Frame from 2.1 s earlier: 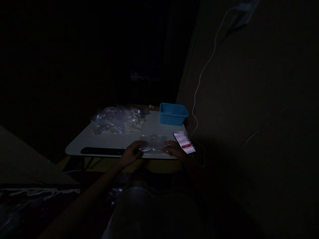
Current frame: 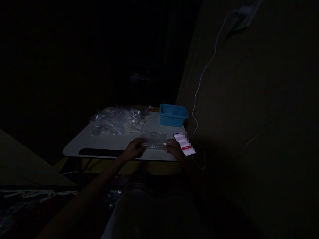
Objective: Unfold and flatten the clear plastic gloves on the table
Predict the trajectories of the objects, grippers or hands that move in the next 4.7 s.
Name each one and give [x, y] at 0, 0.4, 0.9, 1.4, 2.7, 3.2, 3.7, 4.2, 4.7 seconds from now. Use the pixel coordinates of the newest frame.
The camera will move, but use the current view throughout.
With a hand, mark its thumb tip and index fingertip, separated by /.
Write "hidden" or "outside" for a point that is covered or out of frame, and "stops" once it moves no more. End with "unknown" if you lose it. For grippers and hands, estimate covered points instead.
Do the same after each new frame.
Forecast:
right hand: [166, 147]/[165, 141] [168, 143]/[167, 138] [166, 145]/[166, 141] [166, 146]/[165, 140] [170, 143]/[168, 138] [148, 150]/[150, 141] [159, 148]/[162, 140] stops

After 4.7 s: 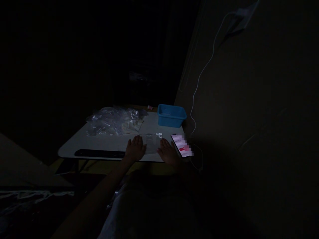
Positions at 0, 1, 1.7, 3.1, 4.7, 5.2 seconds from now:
left hand: [146, 145]/[142, 138] [145, 145]/[142, 138] [150, 143]/[151, 137] [143, 142]/[141, 137] [130, 131]/[136, 132] [144, 135]/[147, 138]
right hand: [158, 149]/[160, 141] [156, 142]/[159, 135] [156, 141]/[158, 135] [159, 153]/[155, 142] [149, 144]/[147, 147] unknown

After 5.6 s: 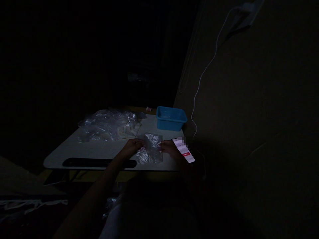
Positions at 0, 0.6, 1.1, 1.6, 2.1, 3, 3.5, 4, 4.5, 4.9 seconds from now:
left hand: [145, 144]/[145, 145] [145, 144]/[145, 146] [144, 143]/[143, 145] [143, 144]/[143, 146] [141, 145]/[142, 144] [150, 151]/[152, 142] [150, 151]/[149, 142] [154, 147]/[155, 141] [162, 148]/[161, 143] [157, 148]/[156, 143]
right hand: [158, 144]/[159, 145] [160, 145]/[161, 147] [162, 144]/[162, 146] [163, 145]/[162, 145] [164, 144]/[163, 143] [153, 148]/[158, 137] [153, 152]/[159, 142] [150, 156]/[159, 142] [153, 156]/[157, 141] [153, 156]/[159, 142]

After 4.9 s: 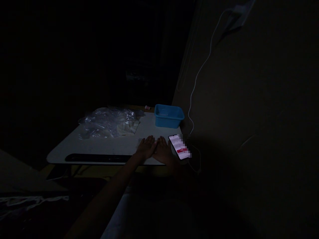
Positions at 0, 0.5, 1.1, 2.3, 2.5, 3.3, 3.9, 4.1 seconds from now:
left hand: [155, 144]/[154, 139] [147, 143]/[146, 138] [142, 143]/[141, 136] [142, 143]/[139, 136] [142, 142]/[139, 136] [158, 145]/[158, 141] [143, 144]/[142, 137] [143, 144]/[142, 137]

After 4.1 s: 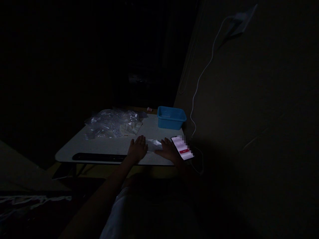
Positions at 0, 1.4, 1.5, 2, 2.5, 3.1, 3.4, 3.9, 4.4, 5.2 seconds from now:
right hand: [154, 151]/[160, 140] [159, 144]/[160, 145] [160, 146]/[160, 144] [162, 146]/[162, 144] [159, 150]/[155, 145] [158, 148]/[157, 148] [158, 147]/[157, 149] [161, 146]/[157, 144] [161, 145]/[159, 142] [160, 140]/[157, 137]

